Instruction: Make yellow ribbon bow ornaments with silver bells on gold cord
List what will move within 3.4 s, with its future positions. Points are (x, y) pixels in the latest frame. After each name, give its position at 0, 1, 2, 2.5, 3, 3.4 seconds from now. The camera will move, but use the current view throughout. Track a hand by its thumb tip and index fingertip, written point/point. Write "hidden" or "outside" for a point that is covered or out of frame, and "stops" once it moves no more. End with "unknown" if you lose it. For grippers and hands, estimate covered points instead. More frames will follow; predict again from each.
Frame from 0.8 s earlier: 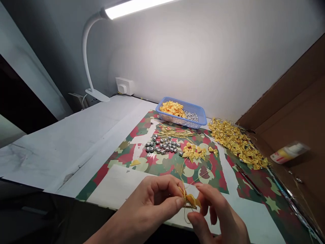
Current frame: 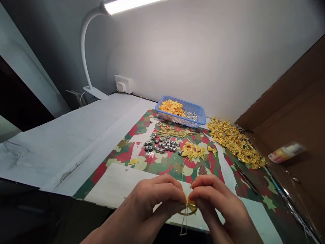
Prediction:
yellow ribbon bow with silver bell and gold cord loop: (188, 203) (185, 196) (183, 194) (183, 193) (179, 190) (175, 181)
left hand: (183, 197)/(186, 221) (180, 193)/(186, 211) (181, 194)/(188, 207) (183, 193)/(186, 201) (181, 190)/(177, 191) (174, 179)/(167, 181)
right hand: (198, 196)/(190, 203) (192, 203)/(186, 201) (191, 196)/(186, 201) (189, 195)/(186, 202) (187, 193)/(182, 199) (192, 195)/(187, 189)

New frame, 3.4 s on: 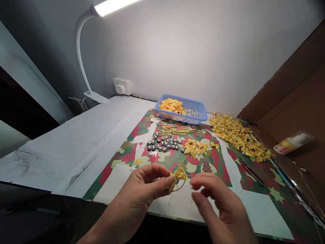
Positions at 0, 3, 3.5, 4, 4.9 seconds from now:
yellow ribbon bow with silver bell and gold cord loop: (177, 179) (191, 199) (193, 194) (193, 194) (194, 197)
needle with yellow thread: (171, 198) hidden (199, 198) stops
left hand: (176, 177)/(170, 179) (190, 196)/(180, 195) (191, 190)/(184, 192) (189, 191)/(184, 191) (191, 193)/(185, 193)

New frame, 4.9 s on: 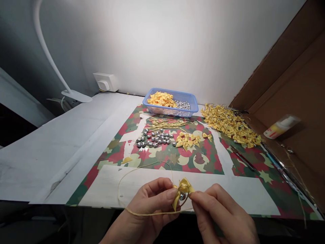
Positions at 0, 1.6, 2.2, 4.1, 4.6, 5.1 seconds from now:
yellow ribbon bow with silver bell and gold cord loop: (182, 192) (177, 204) (178, 202) (150, 154) (132, 153) (174, 194)
needle with yellow thread: (188, 195) hidden (185, 204) hidden hidden hidden
left hand: (180, 188)/(173, 189) (179, 204)/(173, 204) (180, 204)/(171, 201) (149, 161)/(151, 165) (130, 164)/(137, 168) (159, 212)/(177, 208)

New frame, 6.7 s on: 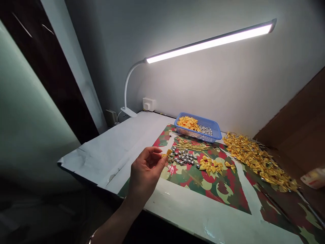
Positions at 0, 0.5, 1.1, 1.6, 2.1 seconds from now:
yellow ribbon bow with silver bell and gold cord loop: (167, 155) (143, 152) (212, 196) (210, 199) (210, 201)
left hand: (167, 156)/(161, 152) (146, 151)/(139, 151) (213, 194)/(215, 199) (210, 199)/(214, 192) (210, 192)/(212, 197)

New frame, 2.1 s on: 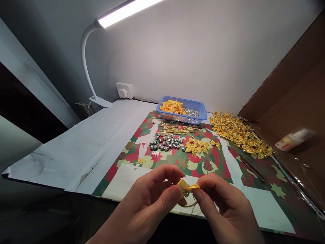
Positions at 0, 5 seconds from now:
left hand: (185, 182)/(189, 185) (185, 189)/(183, 195)

